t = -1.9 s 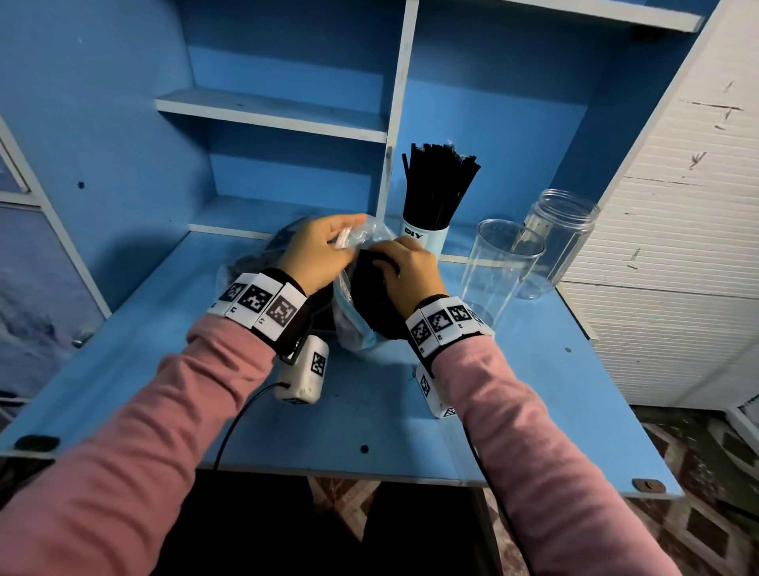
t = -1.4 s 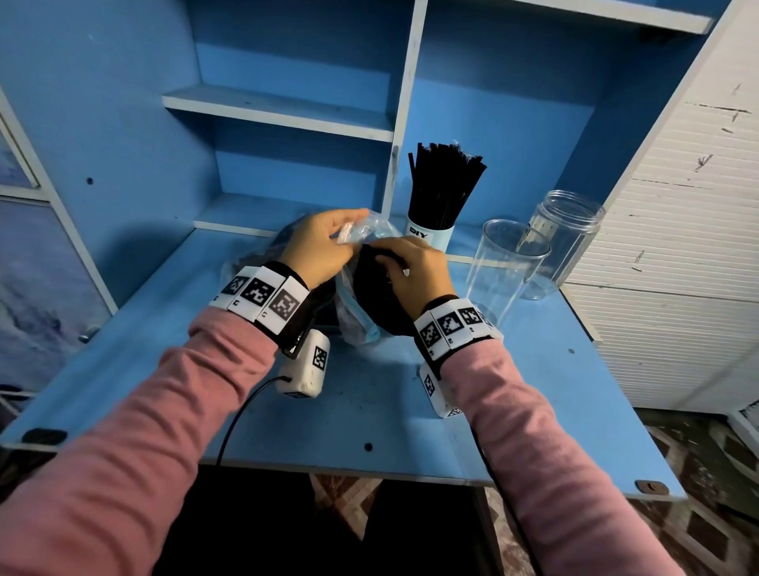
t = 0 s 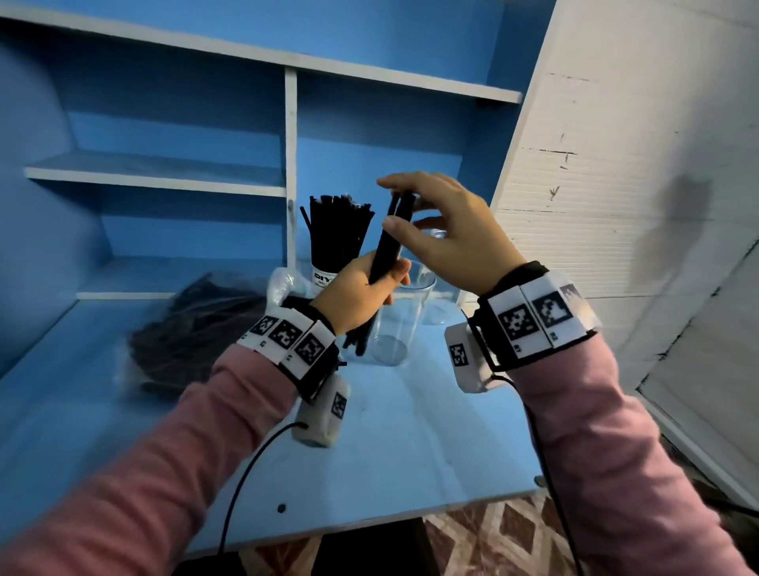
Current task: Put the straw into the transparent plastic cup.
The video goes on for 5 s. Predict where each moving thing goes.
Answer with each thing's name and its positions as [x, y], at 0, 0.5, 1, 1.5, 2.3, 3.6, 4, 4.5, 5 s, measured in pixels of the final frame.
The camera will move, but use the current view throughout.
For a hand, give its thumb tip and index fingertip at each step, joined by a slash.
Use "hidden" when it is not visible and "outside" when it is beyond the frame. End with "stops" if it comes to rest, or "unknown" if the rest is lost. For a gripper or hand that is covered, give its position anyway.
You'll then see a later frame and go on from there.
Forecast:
bunch of black straws: [382, 264] [388, 335] [385, 337] [382, 339] [362, 298] [251, 207] [328, 222] [373, 254] [386, 333]
left hand: [403, 262]/[403, 279] [414, 338]/[421, 344] [409, 339]/[426, 336] [409, 346]/[423, 347] [384, 292]/[403, 295] [269, 196]/[290, 199] [327, 231]/[340, 221] [389, 266]/[395, 280] [408, 336]/[408, 351]
right hand: [391, 217]/[381, 181] [384, 283]/[378, 276] [380, 278]/[377, 260] [377, 285]/[374, 261] [389, 326]/[390, 327] [354, 326]/[358, 332] [347, 227]/[343, 226] [407, 150]/[379, 179] [366, 273]/[374, 275]

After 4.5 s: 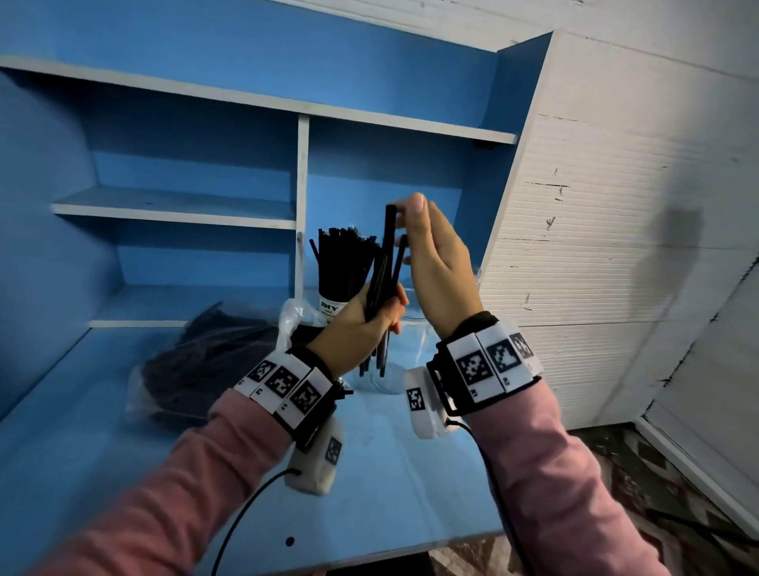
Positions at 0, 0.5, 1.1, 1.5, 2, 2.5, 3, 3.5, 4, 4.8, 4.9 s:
clear plastic bag of black straws: [219, 362] [219, 362] [219, 362] [219, 362] [219, 362] [219, 362] [219, 362] [219, 362] [246, 371] [207, 364] [205, 365]
transparent plastic cup: [401, 350] [401, 350] [401, 350] [401, 350] [410, 341] [432, 359] [432, 361] [423, 360] stops
bunch of black straws: [382, 287] [393, 362] [395, 356] [408, 342] [467, 240] [438, 327] [424, 334] [425, 334] [419, 337] stops
left hand: [396, 298]/[403, 312] [413, 365]/[414, 379] [434, 356]/[407, 385] [442, 363]/[431, 367] [424, 329]/[386, 282] [441, 346]/[412, 299] [441, 345]/[425, 301] [411, 334]/[387, 291] [301, 316]/[299, 297] [291, 312]/[287, 298] [294, 310]/[289, 296]
right hand: [415, 196]/[388, 219] [374, 305]/[382, 307] [393, 310]/[417, 270] [391, 317]/[433, 328] [465, 213]/[473, 244] [427, 300]/[448, 304] [419, 315]/[433, 307] [416, 263]/[426, 252] [322, 327]/[323, 314] [293, 359]/[280, 341] [293, 357]/[278, 344]

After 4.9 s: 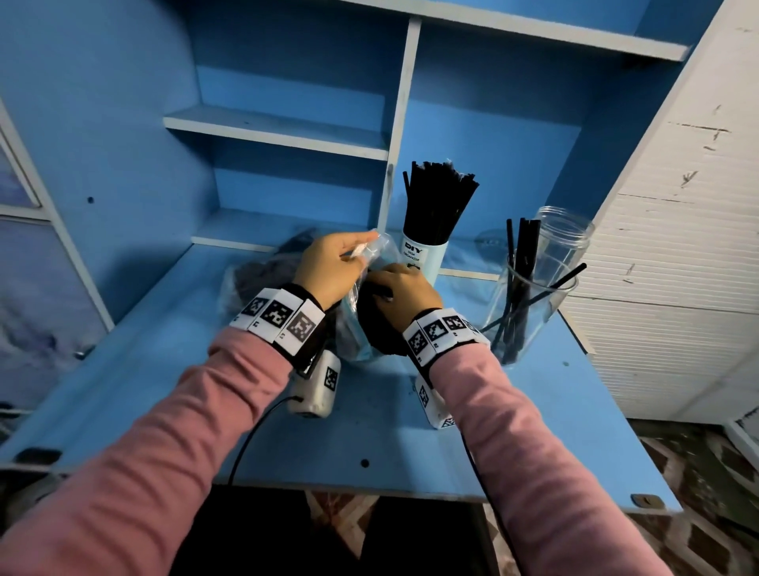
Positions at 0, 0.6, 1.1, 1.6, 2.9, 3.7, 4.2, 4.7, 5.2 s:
clear plastic bag of black straws: [294, 289] [296, 292] [292, 289] [293, 289] [318, 285] stops
bunch of black straws: hidden hidden hidden hidden [451, 262] [473, 324] [474, 322] [474, 323] [476, 290]
left hand: [383, 245]/[378, 230] [374, 249]/[372, 227] [366, 251]/[369, 226] [365, 250]/[369, 223] [457, 276]/[458, 281] [497, 304]/[498, 325] [496, 334]/[501, 339] [497, 334]/[503, 345] [516, 282]/[495, 317]
right hand: [374, 294]/[360, 279] [370, 288]/[356, 279] [371, 290]/[354, 281] [371, 289]/[356, 279] [475, 254]/[456, 247] [469, 239]/[461, 240] [480, 250]/[470, 236] [477, 257]/[474, 238] [490, 245]/[556, 185]

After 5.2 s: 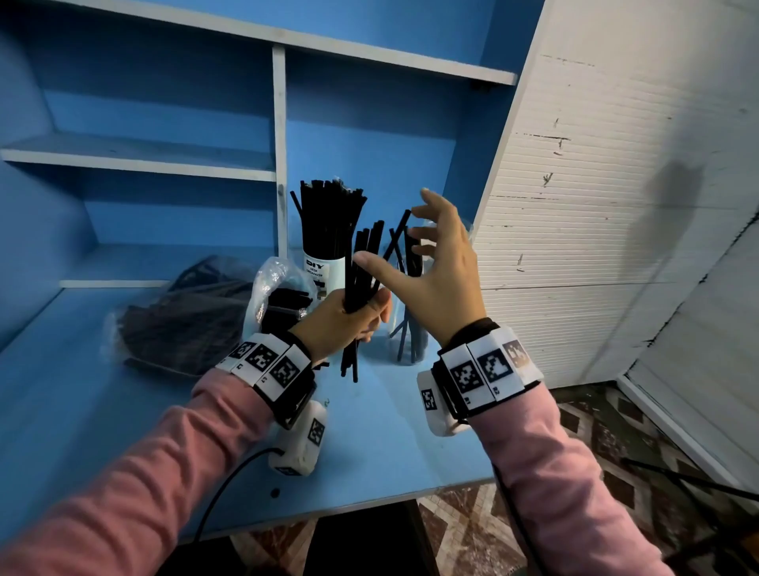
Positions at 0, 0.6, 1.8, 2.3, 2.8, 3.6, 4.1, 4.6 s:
bunch of black straws: [358, 299] [440, 187] [422, 286] [409, 285] stops
left hand: [397, 286]/[384, 321] [428, 267]/[402, 238] [430, 301]/[413, 258] [438, 303]/[417, 259] [356, 264]/[349, 228] [264, 291]/[276, 269] [263, 284]/[271, 255] [260, 282]/[270, 252]
right hand: [362, 256]/[416, 196] [422, 159]/[441, 185] [419, 245]/[434, 257] [413, 215]/[407, 198] [371, 207]/[361, 198] [279, 312]/[285, 291] [285, 313]/[275, 289] [287, 308]/[273, 292]

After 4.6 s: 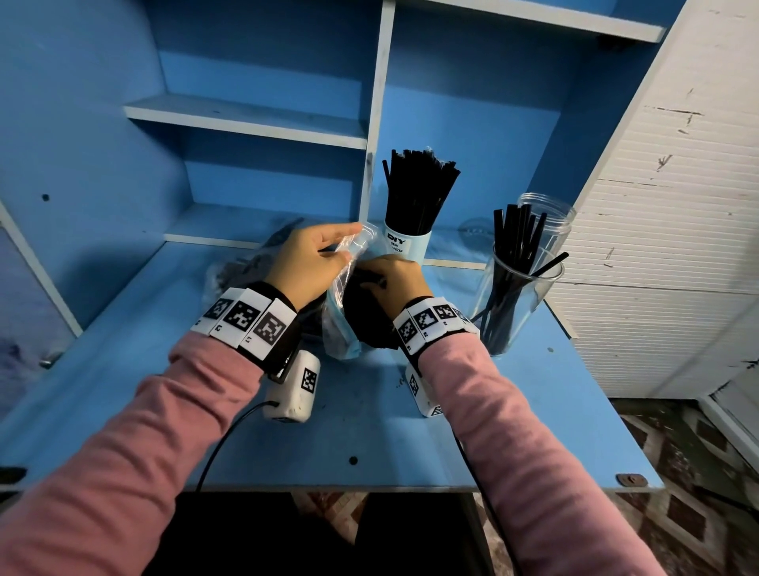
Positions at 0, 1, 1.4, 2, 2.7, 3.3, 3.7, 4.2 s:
bunch of black straws: hidden [393, 257] [441, 229] [450, 310] [420, 259] [398, 247] [400, 242] [403, 240]
left hand: [349, 253]/[361, 222] [385, 261]/[394, 214] [456, 230]/[462, 246] [478, 314]/[475, 335] [446, 259]/[460, 258] [424, 235]/[446, 230] [426, 228]/[449, 221] [427, 229]/[452, 227]
right hand: [368, 281]/[355, 263] [435, 251]/[421, 241] [460, 196]/[449, 189] [448, 244]/[443, 237] [457, 264]/[452, 258] [422, 305]/[437, 300] [425, 296]/[436, 284] [417, 291]/[416, 291]

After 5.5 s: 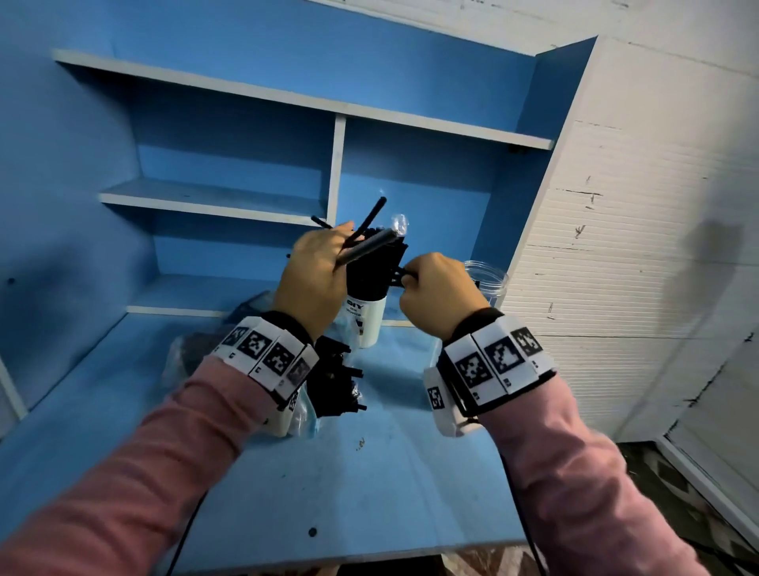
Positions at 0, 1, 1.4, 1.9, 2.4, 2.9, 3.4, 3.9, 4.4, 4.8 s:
clear plastic bag of black straws: [243, 350] [243, 350] [243, 350] [243, 350] [243, 350] [243, 350] [243, 350] [243, 350] [243, 350] [258, 355]
bunch of black straws: [350, 252] [422, 326] [430, 369] [428, 328] [555, 248] [515, 311] [483, 339] [472, 341] stops
left hand: [339, 254]/[350, 229] [430, 320]/[428, 331] [439, 382]/[443, 393] [459, 357]/[429, 364] [481, 335]/[435, 289] [475, 351]/[449, 308] [474, 350]/[449, 306] [477, 353]/[447, 305] [395, 305]/[388, 276] [324, 332]/[331, 310]
right hand: [411, 281]/[414, 297] [400, 264]/[398, 234] [410, 320]/[407, 307] [414, 304]/[450, 262] [517, 212]/[526, 235] [496, 279]/[508, 294] [470, 310]/[480, 310] [488, 282]/[486, 276] [444, 275]/[438, 272] [348, 350]/[347, 341]

